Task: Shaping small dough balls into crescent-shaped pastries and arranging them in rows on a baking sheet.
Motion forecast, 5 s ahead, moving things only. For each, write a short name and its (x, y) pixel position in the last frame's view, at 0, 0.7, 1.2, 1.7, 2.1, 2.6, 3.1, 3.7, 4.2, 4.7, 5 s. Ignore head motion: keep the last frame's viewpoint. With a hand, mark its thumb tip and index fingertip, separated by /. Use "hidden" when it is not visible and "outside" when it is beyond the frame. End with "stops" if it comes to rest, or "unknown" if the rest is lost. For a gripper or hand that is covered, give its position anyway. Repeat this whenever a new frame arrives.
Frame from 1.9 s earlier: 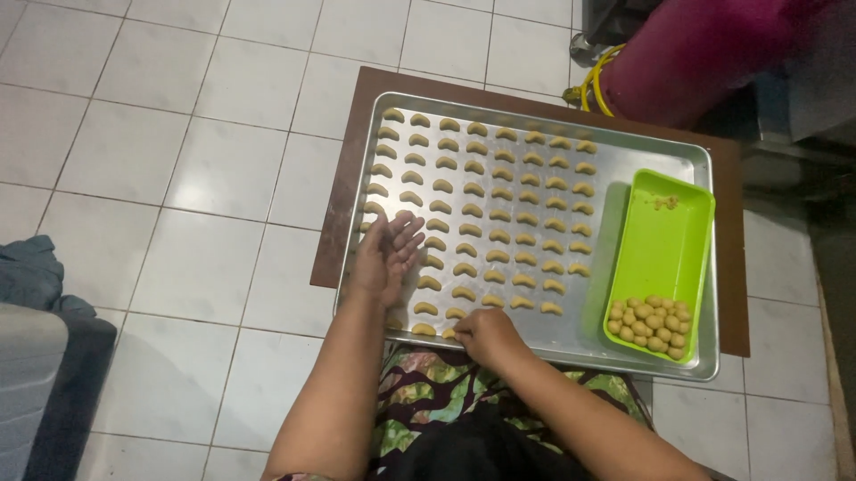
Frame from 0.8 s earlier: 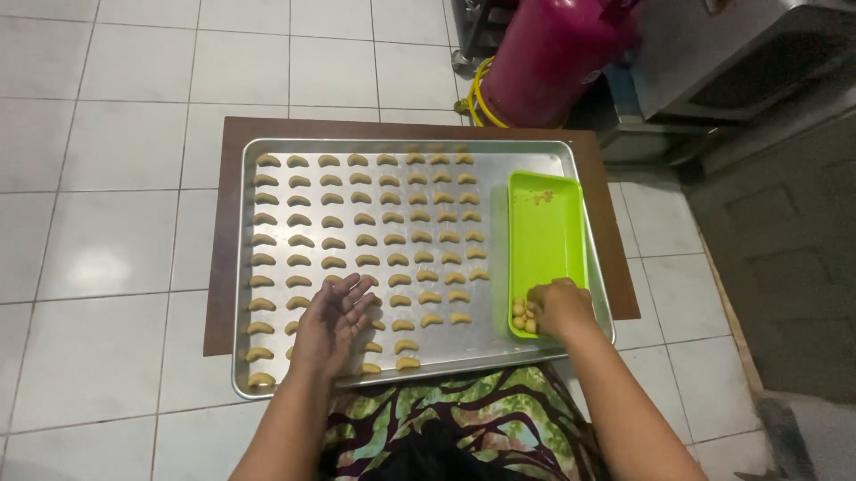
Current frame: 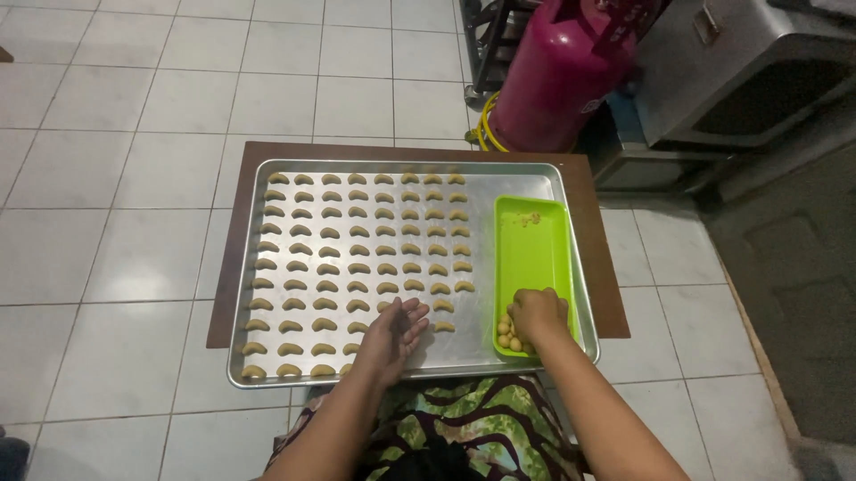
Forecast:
crescent dough piece: hidden hidden hidden hidden hidden hidden hidden hidden hidden (440, 328) (448, 345)
left hand: (399, 298)/(418, 299) (398, 279)/(463, 278) (406, 361)/(431, 277) (384, 288)/(471, 298) (397, 287)/(478, 299) (412, 389)/(423, 283) (407, 289)/(479, 282) (399, 295)/(463, 279) (400, 289)/(457, 264) (385, 287)/(448, 282) (421, 289)/(440, 274)
right hand: (514, 308)/(518, 308) (416, 355)/(431, 288) (420, 355)/(449, 278) (424, 341)/(448, 277) (421, 324)/(465, 255) (435, 342)/(462, 263) (444, 308)/(477, 256) (436, 348)/(455, 271) (436, 317)/(468, 256) (433, 352)/(443, 309) (449, 354)/(442, 339)

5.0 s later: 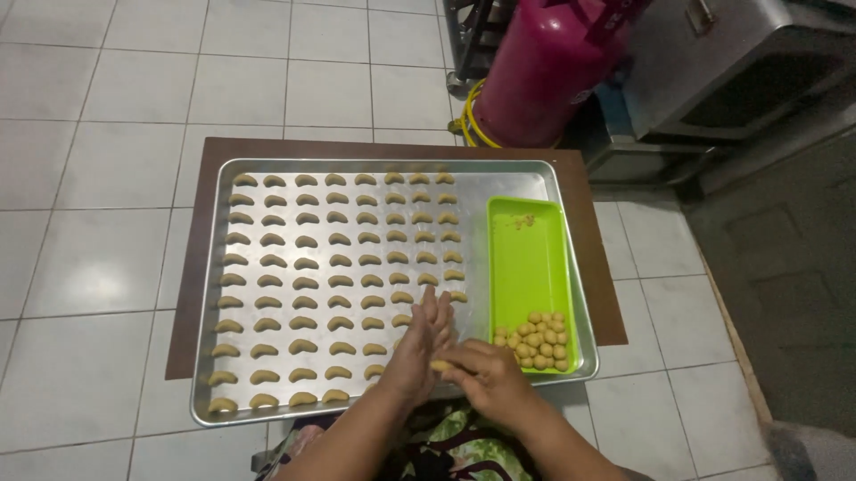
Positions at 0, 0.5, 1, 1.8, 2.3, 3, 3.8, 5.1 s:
crescent dough piece: (443, 366) (472, 313) (454, 317) stops
left hand: (411, 304)/(430, 283) (397, 288)/(404, 268) (347, 288)/(372, 274) (370, 285)/(386, 275) (370, 291)/(392, 279) (375, 313)/(455, 302) (391, 313)/(476, 313) (291, 323)/(382, 309)
right hand: (444, 372)/(436, 357) (470, 319)/(473, 311) (461, 325)/(460, 323) (498, 332)/(502, 323) (507, 321)/(510, 311) (412, 404)/(422, 311) (416, 373)/(443, 281) (321, 383)/(352, 293)

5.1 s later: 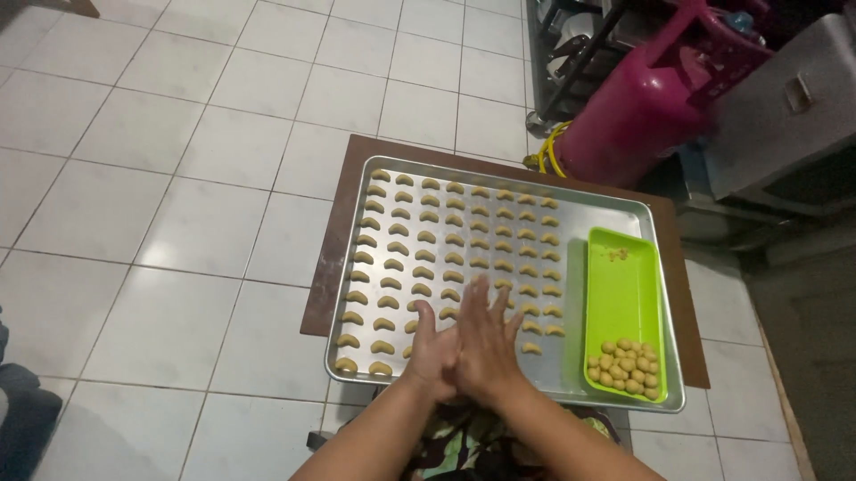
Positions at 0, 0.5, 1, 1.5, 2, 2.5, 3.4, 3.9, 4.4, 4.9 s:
crescent dough piece: hidden hidden hidden (470, 355) (476, 362) (501, 351) (549, 350) stops
left hand: (415, 302)/(496, 304) (424, 307)/(501, 302) (420, 305)/(491, 300) (419, 303)/(505, 303) (425, 316)/(463, 306) (452, 321)/(463, 304) (491, 326)/(493, 316) (511, 310)/(513, 302) (523, 297)/(539, 303) (454, 313)/(506, 315)
right hand: (444, 358)/(470, 286) (446, 341)/(483, 278) (453, 367)/(473, 289) (455, 336)/(495, 270) (466, 371)/(467, 357) (493, 356)/(491, 344) (540, 360)/(539, 351) (595, 353)/(594, 348) (553, 348)/(565, 335) (482, 419)/(478, 330)

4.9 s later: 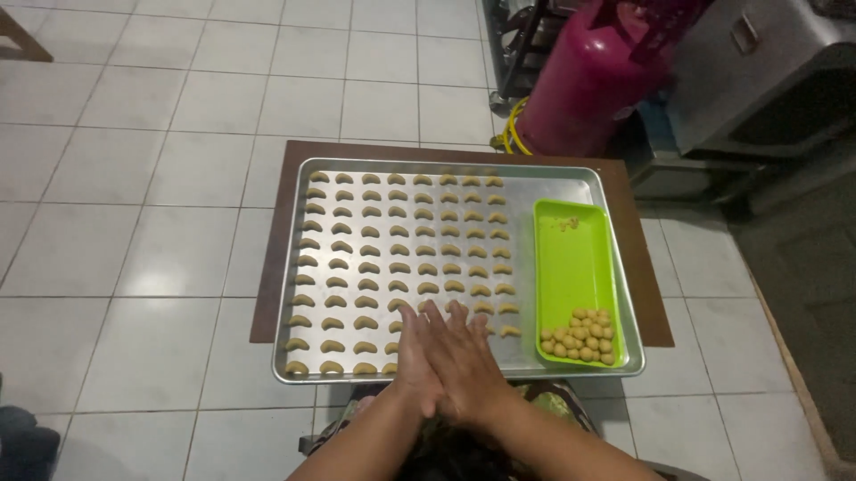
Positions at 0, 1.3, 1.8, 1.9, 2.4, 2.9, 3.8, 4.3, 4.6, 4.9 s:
crescent dough piece: hidden hidden hidden (512, 370) hidden hidden hidden (481, 333) (475, 334) (476, 326)
left hand: (397, 307)/(458, 302) (444, 311)/(514, 312) (449, 300)/(496, 297) (451, 300)/(525, 303) (444, 288)/(526, 293) (452, 284)/(527, 294) (445, 282)/(516, 275) (424, 284)/(510, 279) (422, 288)/(484, 292) (456, 271)/(473, 263)
right hand: (424, 408)/(420, 320) (467, 377)/(503, 294) (465, 369)/(506, 294) (476, 373)/(505, 292) (491, 325)/(513, 270) (485, 317)/(511, 262) (477, 307)/(517, 261) (492, 322)/(507, 265) (475, 349)/(478, 317) (471, 333)/(470, 319)

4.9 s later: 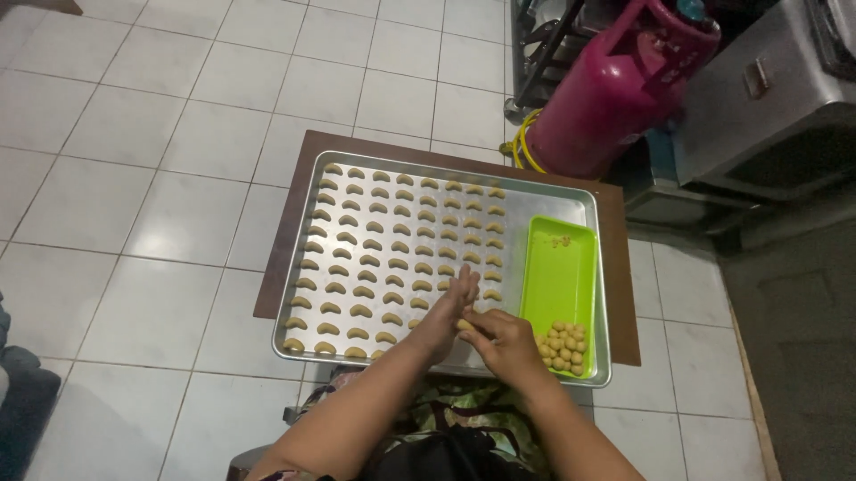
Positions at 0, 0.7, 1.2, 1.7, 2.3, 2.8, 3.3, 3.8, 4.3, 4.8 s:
green plastic tray: (558, 297) (558, 297) (558, 297) (558, 297) (556, 304) (564, 288) (572, 282) stops
crescent dough piece: (465, 326) (480, 291) (524, 201) (514, 197) stops
left hand: (454, 274)/(470, 267) (462, 257)/(466, 254) (480, 240)/(479, 240) (515, 266)/(509, 265) (519, 317)/(516, 313) (535, 303)/(520, 292) (511, 278)/(501, 285) (462, 265)/(512, 276) (432, 287)/(471, 265) (448, 285)/(500, 273)
right hand: (460, 331)/(461, 318) (478, 295)/(480, 285) (523, 210)/(523, 206) (518, 208)/(514, 207) (563, 273)/(570, 260) (568, 325)/(577, 314) (554, 303)/(557, 304) (502, 313)/(495, 261) (445, 350)/(470, 276) (473, 318)/(507, 253)

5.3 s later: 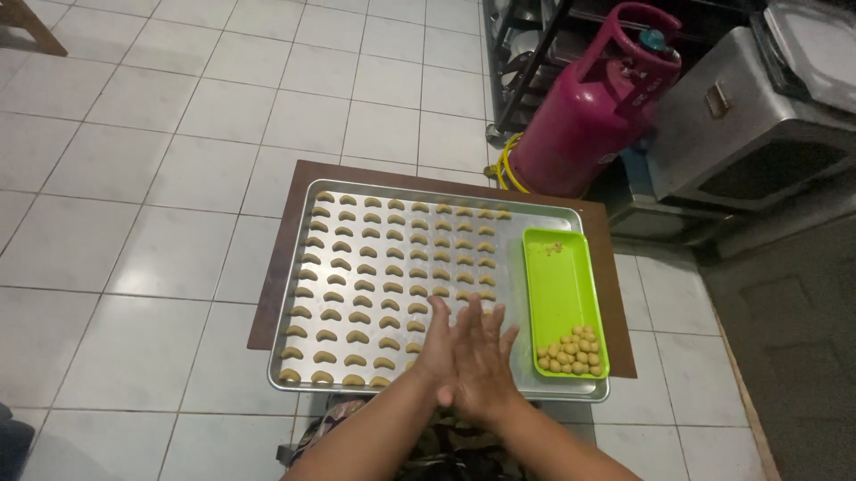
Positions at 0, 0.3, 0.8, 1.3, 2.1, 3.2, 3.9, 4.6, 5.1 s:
crescent dough piece: hidden hidden hidden hidden hidden (480, 344) (508, 275) (503, 243) (504, 242)
left hand: (429, 295)/(497, 290) (435, 312)/(483, 287) (431, 302)/(499, 299) (434, 304)/(489, 297) (431, 303)/(486, 295) (458, 288)/(480, 292) (461, 263)/(465, 262) (453, 263)/(460, 262) (469, 275)/(469, 273)
right hand: (444, 383)/(465, 306) (455, 369)/(482, 295) (467, 361)/(493, 289) (465, 351)/(498, 288) (455, 369)/(480, 298) (482, 349)/(476, 332) (505, 276)/(505, 270) (504, 241)/(509, 236) (526, 259)/(529, 245)

